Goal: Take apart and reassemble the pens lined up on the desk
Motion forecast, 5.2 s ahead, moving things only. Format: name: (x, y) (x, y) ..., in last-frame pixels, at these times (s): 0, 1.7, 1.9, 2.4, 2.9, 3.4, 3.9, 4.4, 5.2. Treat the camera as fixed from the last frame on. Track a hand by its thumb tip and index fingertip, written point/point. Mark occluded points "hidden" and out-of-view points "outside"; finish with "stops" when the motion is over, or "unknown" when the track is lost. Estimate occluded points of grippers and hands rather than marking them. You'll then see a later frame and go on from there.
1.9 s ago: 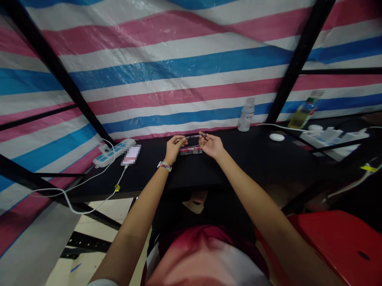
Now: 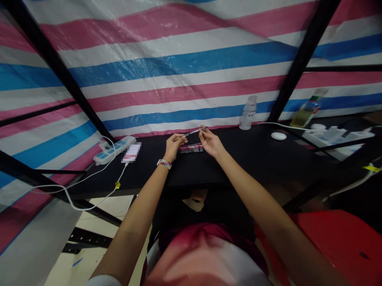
black gel pen with clear barrel: (191, 133) (191, 145) stops
left hand: (186, 136)/(184, 136) (183, 144)/(184, 144) (183, 145)/(184, 144) (184, 138)/(185, 137) (183, 138)/(185, 140) (183, 139)/(185, 140) (181, 139)/(185, 140) (182, 137)/(186, 141) (187, 139)/(189, 143)

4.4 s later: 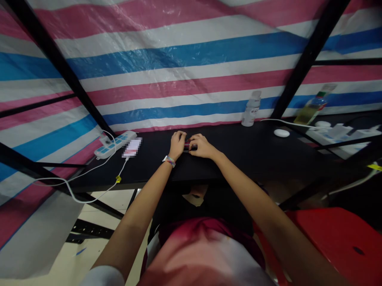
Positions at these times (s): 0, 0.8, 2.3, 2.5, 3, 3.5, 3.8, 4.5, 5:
black gel pen with clear barrel: (190, 150) (189, 145) (190, 135) (192, 132) (193, 133) (193, 132) (193, 132) (196, 132) (199, 131)
left hand: (184, 133)/(187, 136) (189, 135)/(190, 138) (182, 127)/(179, 138) (186, 130)/(184, 133) (186, 129)/(185, 136) (186, 129)/(184, 134) (186, 129)/(183, 135) (179, 126)/(180, 139) (179, 126)/(179, 138)
right hand: (190, 152)/(190, 151) (191, 145)/(191, 146) (197, 132)/(199, 132) (200, 131)/(202, 131) (200, 130)/(204, 130) (201, 130)/(204, 130) (202, 129)/(205, 130) (206, 129)/(210, 129) (208, 129)/(211, 129)

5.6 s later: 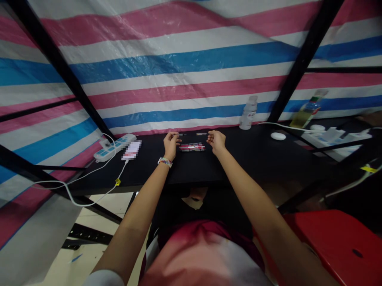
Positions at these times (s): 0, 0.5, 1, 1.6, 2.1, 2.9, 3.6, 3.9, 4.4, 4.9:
black gel pen with clear barrel: (199, 134) (193, 135) (191, 135) (191, 135) (191, 135) (191, 134) stops
left hand: (178, 135)/(177, 134) (183, 134)/(181, 138) (187, 135)/(184, 133) (186, 137)/(181, 132) (183, 136)/(183, 134) (186, 135)/(185, 135) stops
right hand: (209, 133)/(211, 133) (203, 132)/(207, 133) (200, 133)/(205, 133) (200, 133)/(204, 134) (200, 133)/(204, 134) (205, 131)/(204, 131) (207, 131)/(205, 126) stops

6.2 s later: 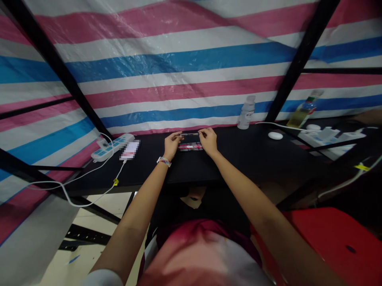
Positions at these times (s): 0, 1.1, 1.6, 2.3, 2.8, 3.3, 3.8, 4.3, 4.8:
black gel pen with clear barrel: (190, 143) (190, 143) (190, 145) (188, 156) hidden hidden hidden hidden hidden
black gel pen with clear barrel: (190, 133) (190, 142) (191, 144) (188, 153) hidden hidden hidden hidden hidden
black gel pen with clear barrel: (190, 150) (190, 150) (191, 152) (188, 164) (187, 166) (189, 157) stops
red gel pen: (190, 147) (190, 147) (191, 149) (188, 160) stops
left hand: (182, 135)/(182, 132) (180, 137)/(181, 136) (181, 135)/(183, 135) (178, 151)/(176, 147) (180, 168)/(185, 162) (181, 158)/(184, 156) (179, 158)/(180, 158) (176, 154)/(177, 166) (181, 158)/(178, 154)
right hand: (198, 132)/(199, 133) (200, 138)/(195, 136) (198, 139)/(194, 134) (195, 156)/(193, 156) (194, 170)/(193, 169) (199, 153)/(198, 153) (202, 154)/(201, 154) stops

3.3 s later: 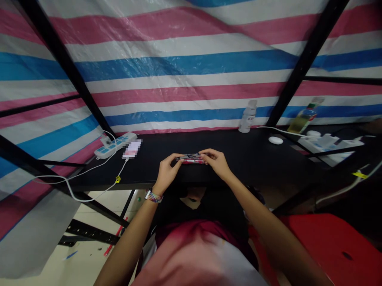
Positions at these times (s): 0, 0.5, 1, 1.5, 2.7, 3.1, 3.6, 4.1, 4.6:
left hand: (183, 159)/(185, 157) (181, 159)/(182, 158) (178, 154)/(179, 166) (183, 158)/(180, 154) (181, 157)/(177, 155) (176, 155)/(176, 156) (175, 156)/(174, 154) stops
right hand: (201, 155)/(199, 154) (204, 155)/(202, 155) (204, 155)/(203, 156) (202, 156)/(204, 157) (205, 155)/(205, 155) (206, 154)/(208, 154) (208, 154)/(210, 153) stops

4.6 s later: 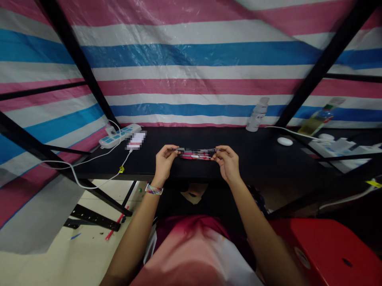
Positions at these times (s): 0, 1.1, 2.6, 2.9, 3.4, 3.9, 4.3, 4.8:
left hand: (179, 151)/(176, 148) (181, 149)/(181, 161) (189, 158)/(189, 155) (188, 156)/(188, 154) (189, 157)/(188, 154) (189, 157)/(189, 154) (188, 155)/(188, 153) (187, 155)/(187, 152)
right hand: (216, 151)/(217, 149) (207, 153)/(208, 152) (209, 153)/(209, 154) (213, 153)/(204, 150) (212, 153)/(208, 151) (215, 152)/(210, 150) stops

